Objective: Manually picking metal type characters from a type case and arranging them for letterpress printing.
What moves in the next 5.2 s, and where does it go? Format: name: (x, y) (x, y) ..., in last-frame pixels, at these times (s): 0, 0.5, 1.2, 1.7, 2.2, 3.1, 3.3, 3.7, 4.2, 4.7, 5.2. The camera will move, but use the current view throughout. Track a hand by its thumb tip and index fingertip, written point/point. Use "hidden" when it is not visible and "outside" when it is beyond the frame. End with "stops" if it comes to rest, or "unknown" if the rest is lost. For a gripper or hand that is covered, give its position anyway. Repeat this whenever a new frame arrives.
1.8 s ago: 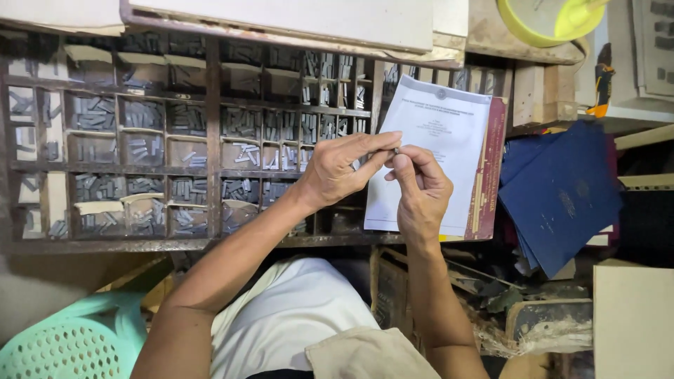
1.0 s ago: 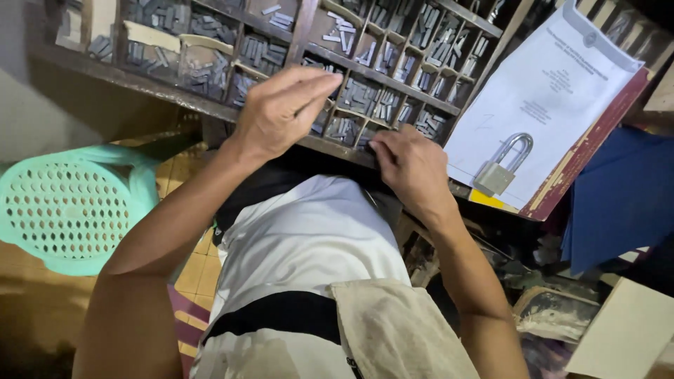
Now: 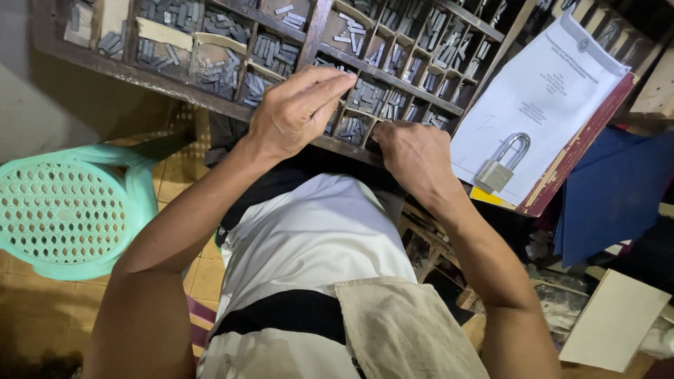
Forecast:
small bunch of metal type: hidden hidden hidden hidden hidden (469, 129) (473, 127) (471, 129) (478, 130) (623, 65) (628, 46)
grey metal type piece: hidden hidden hidden (412, 128) (452, 129) hidden hidden hidden hidden hidden hidden
left hand: (342, 90)/(353, 76) (343, 90)/(353, 78) (340, 87)/(352, 76) (362, 101)/(378, 98) (432, 130)/(455, 120) (457, 129)/(483, 111) (470, 129)/(494, 105) (472, 131)/(493, 109) (483, 127)/(506, 108) (624, 62)/(673, 37) (627, 45)/(668, 19)
right hand: (392, 130)/(391, 151) (383, 131)/(391, 144) (389, 135)/(397, 154) (418, 130)/(417, 124) (451, 135)/(464, 114) (482, 132)/(468, 124) (482, 135)/(470, 125) (477, 137)/(471, 126) (470, 136)/(480, 123) (600, 74)/(616, 63) (612, 55)/(627, 48)

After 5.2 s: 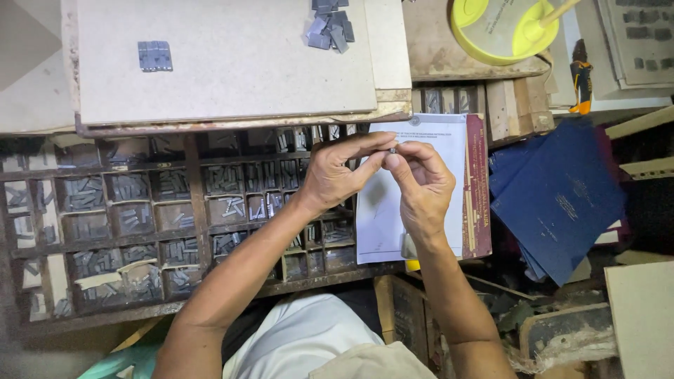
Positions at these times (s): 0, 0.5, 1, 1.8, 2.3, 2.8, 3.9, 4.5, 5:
small bunch of metal type: (392, 151) (393, 151) (392, 156) (394, 160) (391, 159) (381, 161) (371, 157) (383, 160) (377, 160)
left hand: (387, 153)/(391, 135) (388, 155)/(392, 135) (387, 157)/(394, 143) (386, 160)/(393, 145) (382, 166)/(384, 146) (374, 166)/(381, 149) (369, 165)/(370, 143) (371, 166)/(380, 153) (366, 164)/(380, 149)
right hand: (393, 155)/(401, 146) (393, 156)/(400, 148) (393, 160)/(399, 155) (395, 164)/(400, 151) (404, 164)/(401, 156) (386, 164)/(386, 158) (400, 159)/(396, 159) (398, 157)/(396, 158) (386, 161)/(385, 159)

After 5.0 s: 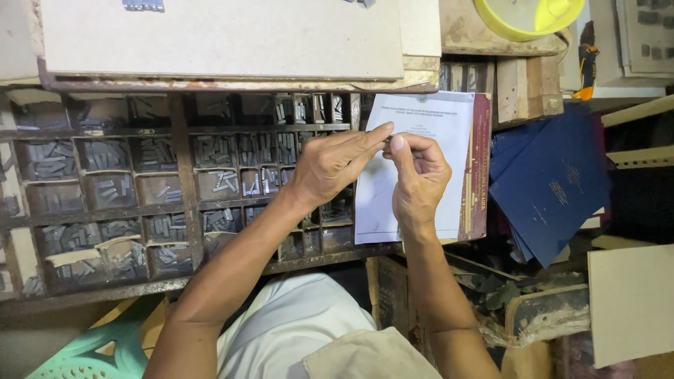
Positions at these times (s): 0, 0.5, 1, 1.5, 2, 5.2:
small bunch of metal type: (389, 139) (386, 142) (388, 153) (389, 151) (390, 151) hidden
left hand: (378, 143)/(397, 127) (377, 145)/(392, 127) (383, 154)/(395, 137) (385, 154)/(391, 131) (384, 154)/(390, 131) (414, 347)/(451, 320)
right hand: (397, 140)/(395, 138) (393, 148)/(387, 145) (398, 152)/(392, 149) stops

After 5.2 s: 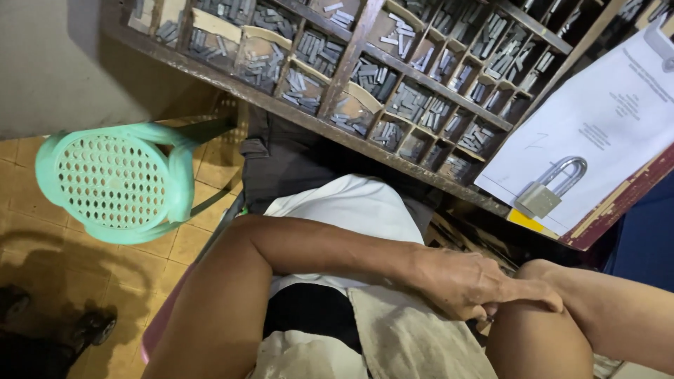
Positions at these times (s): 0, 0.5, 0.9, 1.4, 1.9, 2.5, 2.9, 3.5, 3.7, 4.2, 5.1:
small bunch of metal type: hidden hidden hidden hidden hidden hidden hidden hidden hidden (368, 113) (415, 146)
grey metal type piece: hidden hidden hidden hidden hidden hidden hidden hidden hidden (438, 145) (438, 160)
left hand: (482, 309)/(557, 309) (475, 317)/(518, 316) (423, 255)/(452, 262) (354, 116)/(374, 114) (354, 93)/(366, 89) (358, 95)/(369, 91) (355, 95)/(370, 91) (358, 99)/(366, 88) (361, 107)/(370, 94) (367, 115)/(374, 93) (408, 147)/(421, 139)

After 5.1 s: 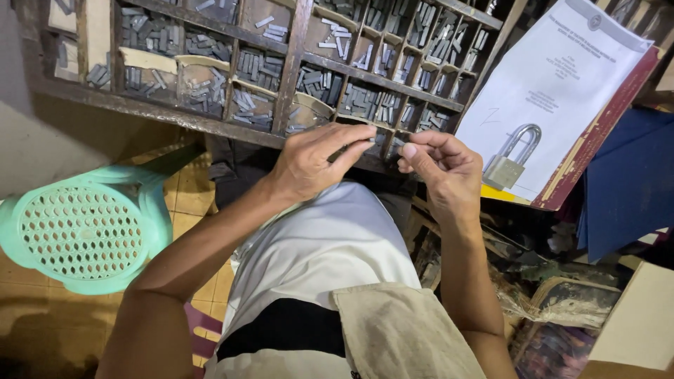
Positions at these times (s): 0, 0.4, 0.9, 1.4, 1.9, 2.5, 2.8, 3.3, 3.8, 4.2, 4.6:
small bunch of metal type: (373, 140) (380, 145) (376, 148) (382, 149) (385, 149) (383, 149) (383, 149) (383, 148) (461, 113) outside outside
grey metal type piece: (401, 148) (391, 145) (386, 150) (391, 147) hidden hidden hidden hidden hidden hidden hidden
left hand: (366, 142)/(376, 132) (373, 148)/(383, 138) (375, 150)/(385, 137) (375, 153)/(385, 140) (374, 151)/(387, 140) (379, 150)/(386, 136) (378, 150)/(386, 136) (377, 150)/(384, 133) (458, 112)/(480, 100) outside outside
right hand: (407, 147)/(413, 136) (396, 148)/(398, 140) (390, 153)/(393, 140) (398, 149)/(396, 143) (395, 154)/(384, 152) (394, 158)/(388, 149) (391, 157)/(387, 149) (389, 156)/(386, 148) (454, 121)/(463, 109) (668, 33)/outside outside

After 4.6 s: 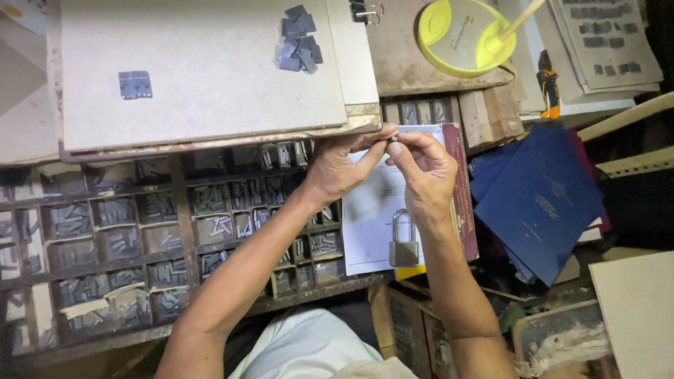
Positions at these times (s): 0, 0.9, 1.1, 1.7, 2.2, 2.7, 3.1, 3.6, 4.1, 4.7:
small bunch of metal type: (393, 139) (394, 135) (392, 139) (363, 217) (344, 268) (348, 264) (337, 272) (338, 275) (331, 281) (312, 291)
left hand: (388, 143)/(396, 126) (391, 135)/(397, 117) (390, 140)/(395, 123) (301, 225)/(302, 217) (273, 295)/(281, 277) (260, 299)/(277, 281) (269, 285)/(271, 276) (269, 273)/(277, 267) (276, 277)/(277, 268) (296, 304)/(299, 289)
right hand: (391, 144)/(399, 136) (394, 140)/(401, 132) (393, 144)/(399, 136) (380, 214)/(384, 211) (347, 270)/(348, 264) (350, 268)/(352, 262) (340, 274)/(342, 269) (341, 276)/(343, 271) (334, 284)/(336, 277) (325, 286)/(329, 268)

